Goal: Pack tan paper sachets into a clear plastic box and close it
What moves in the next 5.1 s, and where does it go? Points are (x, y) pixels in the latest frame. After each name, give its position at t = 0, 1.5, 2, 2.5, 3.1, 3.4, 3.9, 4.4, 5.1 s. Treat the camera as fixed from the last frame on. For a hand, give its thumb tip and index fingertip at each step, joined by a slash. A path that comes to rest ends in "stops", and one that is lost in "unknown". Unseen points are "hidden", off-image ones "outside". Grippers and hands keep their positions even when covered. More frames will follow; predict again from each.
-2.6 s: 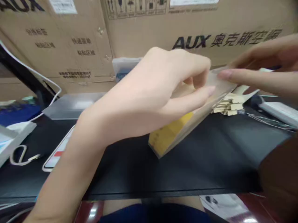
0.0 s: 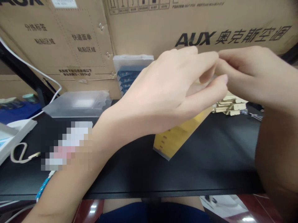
clear plastic box of yellow sachets: (181, 129) (182, 124) (183, 114) (167, 113) (153, 111) (147, 106) (140, 95) (137, 87) (135, 88)
left hand: (222, 78)/(204, 91) (204, 80)/(205, 100) (164, 80)/(199, 90) (174, 67)/(157, 79) (154, 106)/(163, 81) (145, 98)/(160, 76) (131, 89)/(149, 66) (132, 84)/(142, 63) (134, 57)/(129, 42)
right hand: (208, 61)/(200, 77) (219, 68)/(205, 67) unknown

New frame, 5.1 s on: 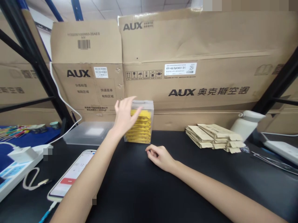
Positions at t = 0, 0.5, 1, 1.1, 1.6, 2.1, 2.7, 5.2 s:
clear plastic box with white label: (88, 133) (93, 133) (94, 125) (99, 127) (159, 180) (163, 176) (165, 177) outside
tan paper sachet: hidden hidden hidden hidden hidden (196, 132) (195, 133) (151, 197)
left hand: (138, 107)/(136, 98) (111, 131)/(107, 127) (87, 125)/(87, 121) (85, 131)/(86, 123) (206, 204)/(199, 172) (147, 154)/(146, 141) (148, 154)/(142, 148) (173, 167)/(166, 159)
right hand: (148, 153)/(146, 154) (148, 153)/(147, 155) (148, 153)/(147, 154) (148, 150)/(148, 151) (181, 140)/(177, 144) (197, 140)/(195, 138) (199, 140)/(196, 139) (156, 181)/(151, 162)

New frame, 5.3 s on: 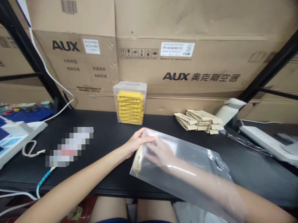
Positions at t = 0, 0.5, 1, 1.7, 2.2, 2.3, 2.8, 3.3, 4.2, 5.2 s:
clear plastic box with white label: (184, 172) (148, 135) (153, 138) (149, 132) (144, 127) (143, 127) (144, 128) (148, 130) (160, 143) (176, 162)
tan paper sachet: (138, 160) (119, 137) (123, 139) (121, 136) (118, 132) (117, 132) (118, 133) (122, 135) (128, 143) (136, 148)
tan paper sachet: (183, 118) (183, 118) (183, 117) (187, 111) (187, 123) (186, 126) (186, 123) (179, 127) (162, 144) (153, 149)
left hand: (156, 138)/(152, 135) (133, 121)/(132, 118) (135, 122)/(134, 120) (132, 119)/(131, 117) (127, 115)/(126, 114) (126, 116)/(125, 114) (126, 116)/(126, 117) (128, 117)/(130, 119) (133, 117)/(139, 124) (152, 135)/(150, 134)
right hand: (143, 153)/(139, 141) (167, 128)/(163, 128) (183, 122)/(184, 120) (189, 114)/(189, 113) (190, 116)/(192, 119) (189, 118)/(191, 121) (188, 117)/(189, 120) (193, 131)/(177, 120) (169, 135)/(158, 130) (153, 152)/(153, 142)

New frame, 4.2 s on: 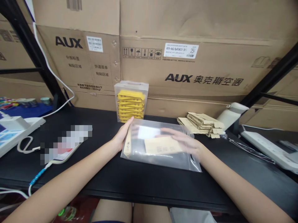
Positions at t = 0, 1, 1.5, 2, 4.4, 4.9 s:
clear plastic box with white label: (160, 145) (176, 166) (181, 171) (184, 173) (149, 132) (157, 142)
tan paper sachet: (127, 143) (136, 149) (140, 153) (141, 154) (122, 129) (128, 138)
tan paper sachet: (163, 146) (153, 151) (153, 149) (153, 149) (127, 124) (133, 132)
left hand: (134, 117)/(140, 124) (152, 136)/(150, 135) (157, 140)/(155, 135) (156, 140)/(154, 138) (129, 119)/(132, 119) (137, 124)/(138, 127)
right hand: (169, 137)/(159, 131) (152, 154)/(153, 144) (154, 148)/(155, 131) (150, 153)/(151, 132) (185, 126)/(177, 126) (180, 130)/(183, 123)

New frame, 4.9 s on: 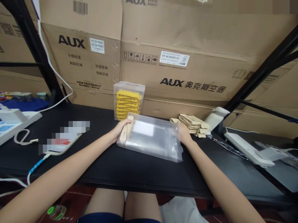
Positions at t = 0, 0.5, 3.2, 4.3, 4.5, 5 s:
clear plastic box with white label: (150, 138) (151, 138) (164, 149) (143, 139) (142, 136) (142, 128)
tan paper sachet: (124, 133) (125, 133) (131, 145) (115, 129) stops
tan paper sachet: (129, 127) (130, 127) (136, 136) (120, 124) stops
tan paper sachet: (176, 121) (174, 122) (140, 141) (122, 132) (121, 131) (121, 127)
tan paper sachet: hidden hidden (175, 126) (169, 124) (169, 126) (177, 115)
left hand: (133, 121)/(134, 124) (134, 121)/(134, 124) (145, 128)/(143, 127) (127, 120)/(127, 117) (127, 118)/(127, 116) (124, 112)/(127, 115)
right hand: (172, 129)/(175, 123) (175, 127)/(174, 126) (141, 154)/(140, 131) (169, 131)/(168, 123) (170, 132)/(169, 124) (182, 118)/(182, 118)

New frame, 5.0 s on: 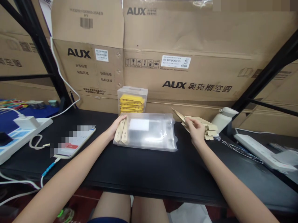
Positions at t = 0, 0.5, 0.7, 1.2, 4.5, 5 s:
clear plastic box with white label: (146, 131) (144, 127) (144, 127) (151, 134) (153, 133) (153, 133)
tan paper sachet: (119, 131) (119, 130) (119, 130) (125, 135) stops
tan paper sachet: (122, 127) (122, 125) (122, 125) (128, 130) stops
tan paper sachet: (125, 131) (125, 129) (125, 130) (131, 135) stops
tan paper sachet: (181, 117) (184, 123) (180, 127) (162, 133) (133, 133) (133, 133)
left hand: (128, 116)/(130, 119) (126, 114)/(129, 116) (125, 114)/(129, 116) (133, 118)/(137, 121) (136, 122)/(137, 120) (136, 122)/(137, 120)
right hand: (186, 120)/(186, 121) (200, 114)/(202, 128) (192, 115)/(195, 127) (173, 134)/(168, 128) unknown

